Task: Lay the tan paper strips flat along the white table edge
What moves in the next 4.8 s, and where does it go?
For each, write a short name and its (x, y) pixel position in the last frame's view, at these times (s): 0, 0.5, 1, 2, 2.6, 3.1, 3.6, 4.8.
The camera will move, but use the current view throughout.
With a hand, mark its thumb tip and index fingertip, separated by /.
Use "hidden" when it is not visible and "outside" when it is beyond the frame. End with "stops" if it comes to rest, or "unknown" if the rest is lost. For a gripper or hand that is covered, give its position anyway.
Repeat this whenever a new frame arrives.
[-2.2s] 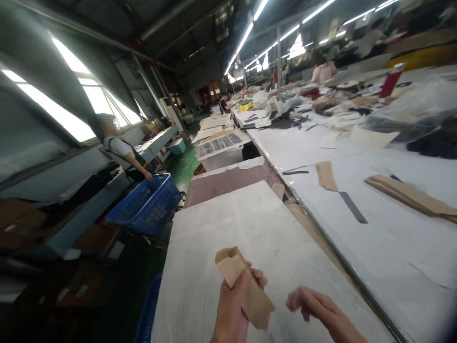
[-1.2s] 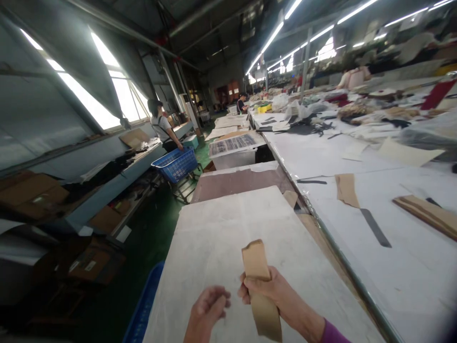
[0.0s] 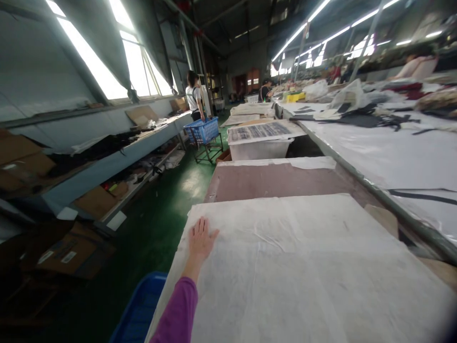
bundle of tan paper strips: hidden hidden outside outside (287, 280) (243, 255) (255, 261) (247, 208)
tan paper strip: hidden hidden hidden outside (218, 261) (216, 252) (218, 264) (217, 205)
left hand: (217, 229)/(207, 218) (227, 216)/(217, 213) (265, 242)/(259, 238) (270, 317)/outside (198, 233)/(201, 239) (218, 248)/(219, 251) (197, 243)/(201, 249) (197, 205)/(196, 207)

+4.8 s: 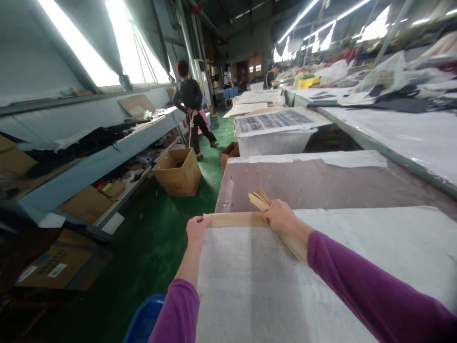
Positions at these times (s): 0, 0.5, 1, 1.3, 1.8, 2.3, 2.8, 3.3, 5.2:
bundle of tan paper strips: (278, 226) (279, 227) (313, 231) (344, 294) (327, 306) (319, 299) (320, 269) (295, 243) (303, 240)
tan paper strip: hidden hidden hidden hidden (286, 257) (272, 263) (250, 237) (237, 224) (238, 223)
left hand: (207, 218)/(205, 220) (207, 219)/(199, 215) (236, 240)/(227, 226) (265, 237)/(262, 230) (282, 251)/(273, 259) (248, 241)/(250, 244) (220, 228)/(220, 234) (214, 223)/(212, 231) (251, 243)/(234, 225)
right hand: (266, 220)/(269, 217) (263, 217)/(269, 215) (287, 216)/(289, 220) (309, 262)/(303, 263) (290, 284)/(286, 276) (292, 288)/(277, 272) (287, 246)/(283, 242) (272, 223)/(280, 226) (286, 223)/(293, 221)

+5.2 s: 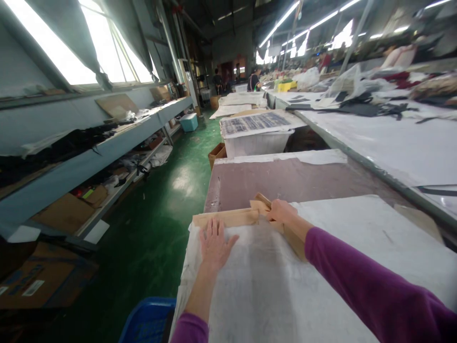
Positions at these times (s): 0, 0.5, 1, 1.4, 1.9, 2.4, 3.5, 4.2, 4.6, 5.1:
bundle of tan paper strips: (280, 229) (326, 261) (316, 256) (276, 230) (272, 229) (274, 231) stops
left hand: (236, 235)/(221, 221) (259, 232)/(247, 214) (236, 228)/(237, 223) (226, 232)/(224, 225) (223, 228)/(215, 219) (228, 229)/(217, 220) (207, 223)/(203, 222) (204, 220)/(201, 224) stops
right hand: (266, 216)/(271, 213) (298, 227)/(303, 237) (290, 229)/(296, 236) (258, 214)/(266, 216) (254, 212)/(259, 214) (257, 217)/(263, 217) stops

